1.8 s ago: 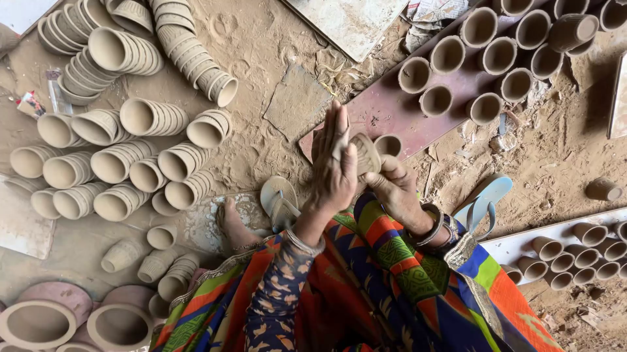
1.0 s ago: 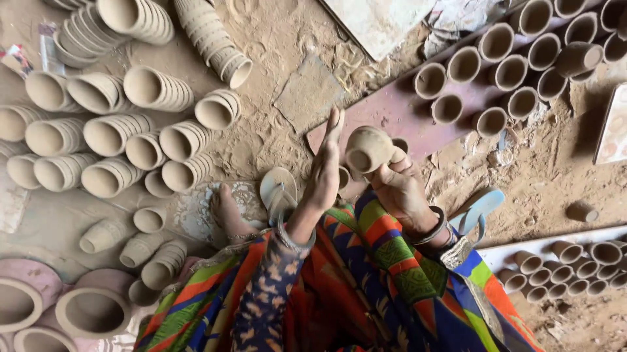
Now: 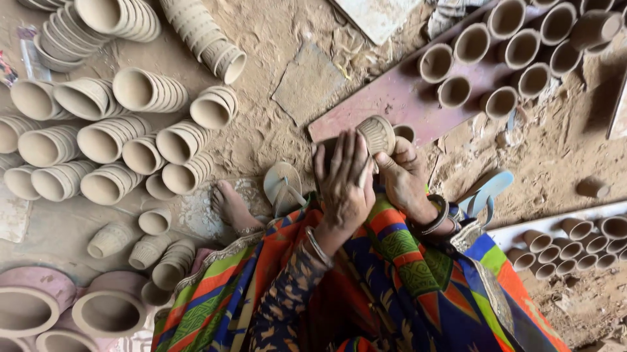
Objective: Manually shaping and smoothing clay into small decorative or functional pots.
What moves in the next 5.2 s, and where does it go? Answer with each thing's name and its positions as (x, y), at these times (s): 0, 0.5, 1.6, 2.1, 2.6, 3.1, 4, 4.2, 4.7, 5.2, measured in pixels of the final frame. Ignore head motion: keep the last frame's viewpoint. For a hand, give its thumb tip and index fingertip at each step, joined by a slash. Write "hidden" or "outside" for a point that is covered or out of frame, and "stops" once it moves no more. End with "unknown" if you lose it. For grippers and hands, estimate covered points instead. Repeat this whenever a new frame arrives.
small patterned clay cup: (377, 137) (380, 139) (371, 138) (380, 150) (384, 135) (380, 141) (382, 149) (375, 146) (374, 144) (383, 148)
flat clay-coated smoothing pad: (325, 149) (328, 147) (338, 148) (351, 156) (376, 183) (362, 154) (341, 136) (338, 141) (330, 152) (332, 153)
left hand: (371, 159)/(360, 130) (377, 162)/(368, 134) (323, 143)/(340, 120) (355, 152)/(357, 118) (382, 177)/(371, 139) (375, 149)/(366, 120) (334, 146)/(349, 123) (361, 173)/(353, 136) (379, 168)/(371, 137) (387, 171)/(380, 142)
right hand: (381, 158)/(380, 149) (378, 157)/(379, 150) (396, 145)/(375, 127) (407, 154)/(381, 128) (385, 162)/(384, 147) (376, 162)/(378, 154) (384, 174)/(383, 162) (379, 169)/(378, 159) (373, 168)/(371, 164) (377, 167)/(378, 160)

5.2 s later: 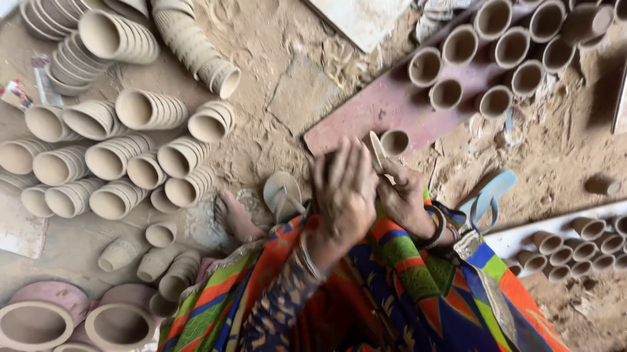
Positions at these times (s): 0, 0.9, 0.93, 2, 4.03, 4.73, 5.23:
small patterned clay cup: (377, 153) (378, 149) (378, 150) (363, 161) (388, 179) (391, 177) (370, 180)
flat clay-coated smoothing pad: (324, 159) (326, 162) (326, 162) (335, 149) (360, 171) (363, 178) (344, 180)
left hand: (379, 174)/(370, 146) (379, 179)/(369, 149) (378, 175)/(367, 144) (335, 149)/(352, 123) (376, 192)/(376, 187) (391, 190)/(398, 179) (372, 203)/(375, 190)
right hand: (373, 171)/(374, 164) (376, 173)/(373, 160) (375, 172)/(373, 162) (373, 184)/(363, 166) (397, 168)/(378, 153) (395, 169)/(381, 144) (379, 150)/(368, 179)

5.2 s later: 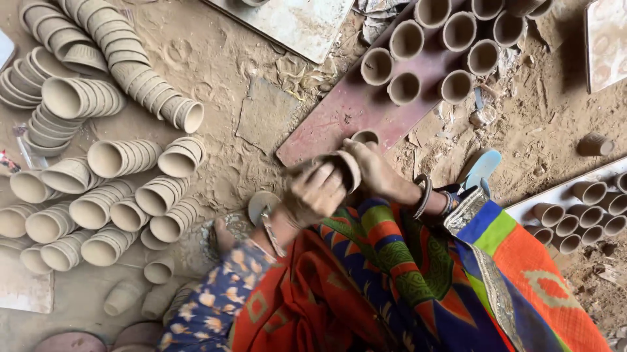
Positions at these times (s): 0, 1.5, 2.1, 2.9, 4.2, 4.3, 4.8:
small patterned clay cup: (348, 170) (333, 309) (317, 287) (297, 244) outside (272, 344) (293, 310)
flat clay-coated smoothing pad: (315, 168) (324, 302) (288, 306) hidden outside outside (300, 330)
left hand: (346, 187)/(347, 174) (339, 280)/(345, 264) (317, 311)/(308, 296) (306, 261)/(303, 266) (285, 335)/(280, 323) (283, 341)/(274, 327) (298, 314)/(297, 306)
right hand: (351, 140)/(347, 169) (347, 324)/(314, 275) (296, 288)/(299, 258) (290, 229)/(304, 233) outside/(249, 323) (257, 350)/(266, 313) (286, 323)/(278, 291)

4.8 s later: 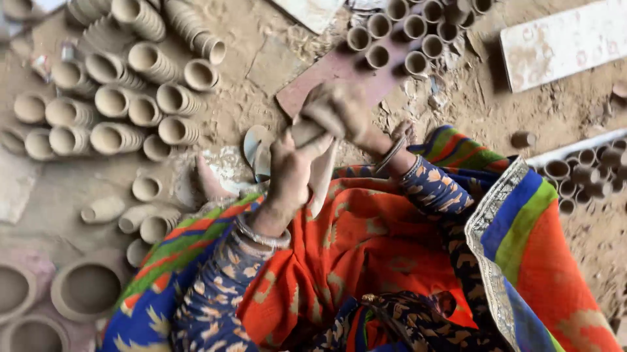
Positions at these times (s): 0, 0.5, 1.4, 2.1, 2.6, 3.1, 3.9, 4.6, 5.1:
small patterned clay cup: (323, 118) (355, 98) (368, 51) (344, 83) (350, 95) (342, 93) (300, 81) (322, 89) (353, 74)
flat clay-coated smoothing pad: (318, 161) (275, 119) (240, 94) (241, 108) (254, 109) (261, 111) (262, 109) (277, 105) (283, 90)
left hand: (322, 136)/(322, 132) (278, 112)/(276, 85) (231, 91)/(232, 61) (214, 99)/(218, 64) (224, 107)/(232, 67) (235, 107)/(245, 68) (240, 107)/(250, 65) (262, 110)/(277, 65) (266, 104)/(279, 60)
right hand: (322, 108)/(310, 113) (354, 66)/(329, 96) (336, 80)/(347, 50) (361, 75)/(336, 60) (350, 54)/(319, 88) (353, 57)/(314, 77) (323, 98)/(303, 51) (331, 126)/(323, 51) (384, 44)/(328, 42)

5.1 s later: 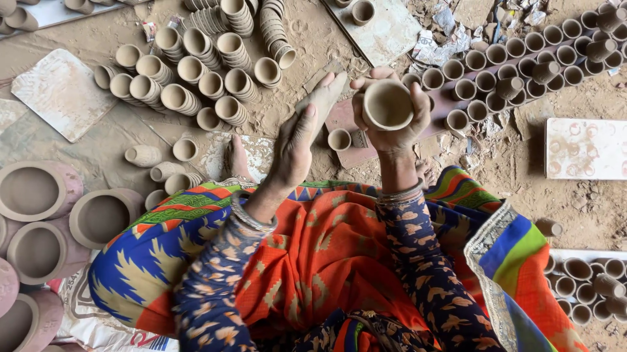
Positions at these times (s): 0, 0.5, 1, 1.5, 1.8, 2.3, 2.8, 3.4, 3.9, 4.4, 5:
small patterned clay cup: (388, 106) (359, 104) (350, 112) (357, 127) (356, 124) (356, 122) (363, 123) (380, 112) (359, 110) (350, 103) (340, 94)
flat clay-coated smoothing pad: (324, 98) (283, 75) (297, 108) (312, 122) (321, 111) (320, 106) (293, 89) (302, 91) (303, 88) (342, 123) hidden
left hand: (307, 104)/(329, 74) (275, 87)/(294, 56) (296, 113)/(305, 78) (349, 152)/(359, 130) (348, 147)/(357, 131) (349, 136)/(355, 123) (303, 108)/(318, 85) (307, 103)/(325, 81) (303, 98)/(320, 74) (355, 137)/(373, 108) (312, 106)/(307, 74)
right hand: (422, 88)/(374, 74) (406, 78)/(356, 75) (387, 92)/(350, 89) (378, 98)/(350, 107) (378, 97)/(356, 104) (371, 98)/(362, 96) (385, 92)/(352, 103) (390, 92)/(356, 102) (374, 92)/(342, 105) (372, 104)/(342, 99) (367, 85)/(349, 91)

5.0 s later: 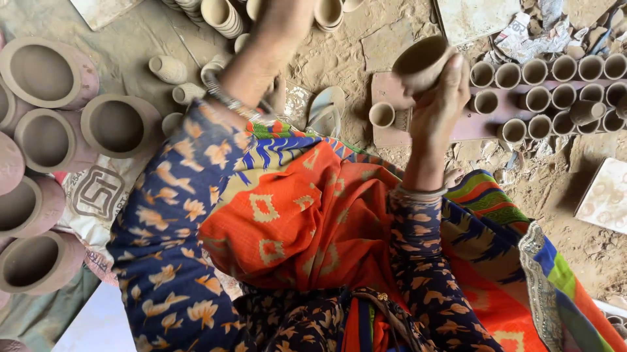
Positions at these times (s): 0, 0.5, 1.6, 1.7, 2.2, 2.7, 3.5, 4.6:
small patterned clay cup: (423, 65) (365, 61) (297, 79) (308, 82) (363, 102) (394, 97) (440, 88) (425, 87)
left hand: (394, 69)/(404, 28) (287, 42)/(284, 6) (247, 40)/(274, 20) (272, 45)/(296, 26) (349, 39)/(373, 24) (441, 103)/(462, 55) (435, 93)/(444, 51) (420, 67)/(442, 28)
right hand: (462, 64)/(434, 65) (391, 70)/(363, 57) (323, 85)/(289, 87) (333, 86)/(300, 80) (387, 106)/(366, 86) (407, 118)/(412, 103) (415, 109)/(418, 102) (426, 111)/(426, 90)

